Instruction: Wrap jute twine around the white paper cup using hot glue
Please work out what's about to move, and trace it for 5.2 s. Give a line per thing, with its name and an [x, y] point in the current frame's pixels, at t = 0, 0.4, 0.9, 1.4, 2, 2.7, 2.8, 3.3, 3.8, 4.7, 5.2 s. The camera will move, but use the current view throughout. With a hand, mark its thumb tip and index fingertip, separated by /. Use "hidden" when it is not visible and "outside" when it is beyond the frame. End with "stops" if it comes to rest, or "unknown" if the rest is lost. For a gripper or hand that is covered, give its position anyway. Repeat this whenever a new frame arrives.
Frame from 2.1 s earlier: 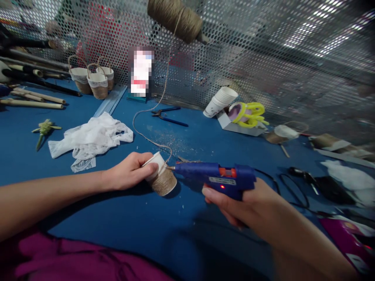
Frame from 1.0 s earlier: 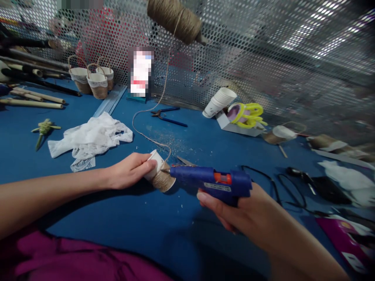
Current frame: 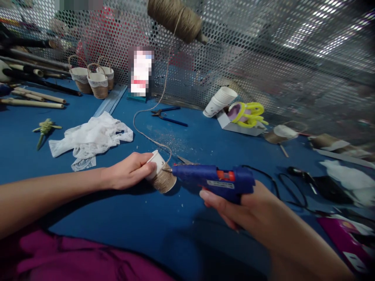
white paper cup wrapped in twine: [161, 173] [161, 172] [161, 173] [161, 173] [161, 172] [161, 173] [161, 173] [161, 174] [167, 164] [168, 169] [166, 173]
blue hot glue gun: [218, 180] [218, 180] [217, 175] [218, 177] [217, 182] [217, 182] [218, 177] [214, 170] [219, 138] [181, 136] [181, 136]
jute twine strand: [140, 112] [140, 112] [140, 112] [140, 112] [140, 112] [140, 112] [140, 112] [140, 112] [140, 112] [143, 110] [149, 118]
right hand: [201, 192]/[218, 213] [200, 192]/[215, 210] [198, 186]/[213, 205] [200, 188]/[211, 204] [199, 196]/[222, 219] [199, 194]/[213, 212] [199, 189]/[212, 207] [196, 183]/[208, 198] [205, 142]/[208, 147] [169, 151]/[164, 151] [174, 155]/[178, 158]

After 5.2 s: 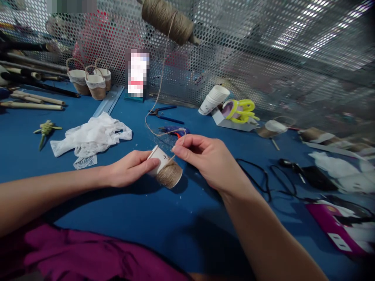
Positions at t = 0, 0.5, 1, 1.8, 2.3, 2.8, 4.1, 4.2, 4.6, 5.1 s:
white paper cup wrapped in twine: [165, 167] [166, 169] [167, 168] [164, 170] [165, 170] [163, 170] [166, 161] [166, 158] [165, 168] [162, 157]
blue hot glue gun: [175, 131] [175, 131] [175, 131] [175, 131] [175, 131] [175, 131] [175, 131] [175, 131] [175, 131] [196, 134]
jute twine strand: [147, 116] [147, 115] [147, 115] [145, 116] [145, 116] [145, 116] [147, 111] [147, 111] [149, 108] [149, 108]
left hand: [159, 160]/[160, 170] [159, 162]/[160, 173] [159, 163]/[160, 174] [160, 172]/[163, 171] [160, 176]/[160, 172] [161, 171]/[161, 172] [157, 166]/[159, 176] [159, 166]/[165, 172] [166, 162]/[170, 165] [160, 150]/[164, 153]
right hand: [172, 149]/[175, 153] [168, 147]/[171, 154] [166, 151]/[170, 156] [164, 149]/[168, 157] [163, 150]/[167, 157] [163, 149]/[168, 158] [175, 142]/[165, 151] [174, 153]/[166, 149] [187, 135]/[182, 136] [194, 139]/[196, 136]

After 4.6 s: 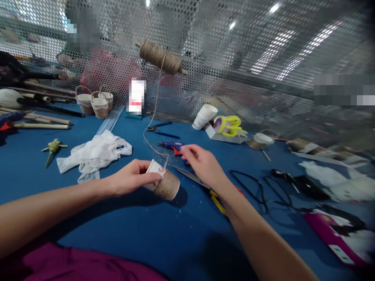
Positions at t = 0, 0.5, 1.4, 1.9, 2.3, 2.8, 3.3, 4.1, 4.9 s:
white paper cup wrapped in twine: [163, 181] [159, 171] [157, 181] [154, 173] stops
blue hot glue gun: [175, 147] [191, 149] [182, 147] [194, 146] [202, 169] [198, 183] [198, 184] [198, 181] [199, 180]
left hand: [163, 176]/[167, 178] [158, 165]/[162, 167] [159, 170]/[157, 181] [155, 166]/[153, 177] [155, 164]/[154, 176] [157, 164]/[160, 174] [157, 164]/[161, 174] [156, 165]/[157, 175] [155, 166]/[155, 178]
right hand: [182, 150]/[177, 151] [190, 153]/[191, 150] [182, 142]/[180, 142] [193, 153]/[196, 149] [189, 180]/[187, 181] [185, 193]/[184, 188] [186, 190]/[181, 186] [198, 187]/[186, 189] [208, 189]/[187, 188]

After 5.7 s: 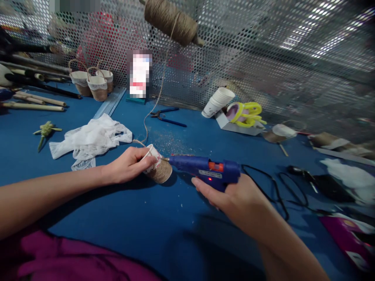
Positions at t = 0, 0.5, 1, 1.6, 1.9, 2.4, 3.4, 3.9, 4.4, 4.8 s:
blue hot glue gun: [208, 174] [208, 175] [209, 172] [206, 178] [205, 180] [207, 167] [205, 176] [203, 181] [209, 168] [205, 163]
left hand: [157, 157]/[153, 170] [156, 157]/[155, 169] [156, 157]/[155, 168] [157, 156]/[159, 167] [157, 156]/[160, 166] [156, 160]/[156, 170] [155, 158]/[157, 169] [155, 155]/[156, 167] [156, 159]/[154, 171] [155, 161]/[154, 172]

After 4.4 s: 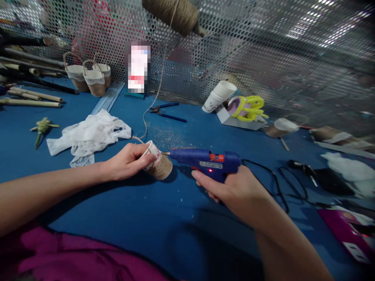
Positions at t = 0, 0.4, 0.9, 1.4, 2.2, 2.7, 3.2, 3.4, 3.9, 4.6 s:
white paper cup wrapped in twine: [157, 162] [157, 162] [160, 166] [162, 176] [163, 170] [161, 171] [164, 175] [165, 175] [166, 175] [167, 167]
blue hot glue gun: [209, 162] [205, 157] [209, 130] [200, 137] stops
jute twine strand: [147, 110] [147, 111] [148, 109] [148, 109] [165, 119] [151, 114] [162, 116] [157, 115] [158, 114] [153, 113]
left hand: [156, 154]/[153, 167] [155, 157]/[153, 168] [155, 162]/[146, 174] [160, 174]/[146, 185] [161, 156]/[165, 166] [162, 156]/[160, 169] [163, 164]/[163, 178] [162, 163]/[165, 178] [160, 166]/[158, 180] [156, 170]/[155, 183]
right hand: [194, 175]/[203, 190] [188, 168]/[201, 183] [200, 135]/[203, 144] [174, 135]/[173, 144] [171, 145]/[176, 149] [173, 149]/[180, 156] [173, 145]/[176, 153] [172, 145]/[174, 154] [167, 150]/[169, 157] [177, 138]/[165, 150]

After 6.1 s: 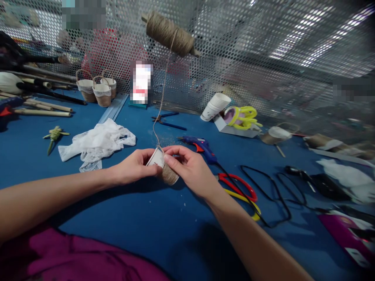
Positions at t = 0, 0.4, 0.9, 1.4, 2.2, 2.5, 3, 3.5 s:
blue hot glue gun: [200, 146] [200, 146] [200, 146] [201, 138] [206, 163] [204, 167] [202, 172] [204, 171]
left hand: [163, 171]/[164, 165] [160, 163]/[164, 162] [164, 153]/[159, 159] [159, 151]/[158, 158] [159, 152]/[161, 160] [160, 151]/[162, 161] [161, 152]/[166, 161] [160, 154]/[163, 164]
right hand: [164, 156]/[163, 157] [183, 142]/[179, 144] [210, 137]/[209, 140] [202, 148]/[205, 142] [193, 178]/[197, 185] [191, 180]/[206, 194] [191, 185]/[200, 199] [194, 185]/[212, 203]

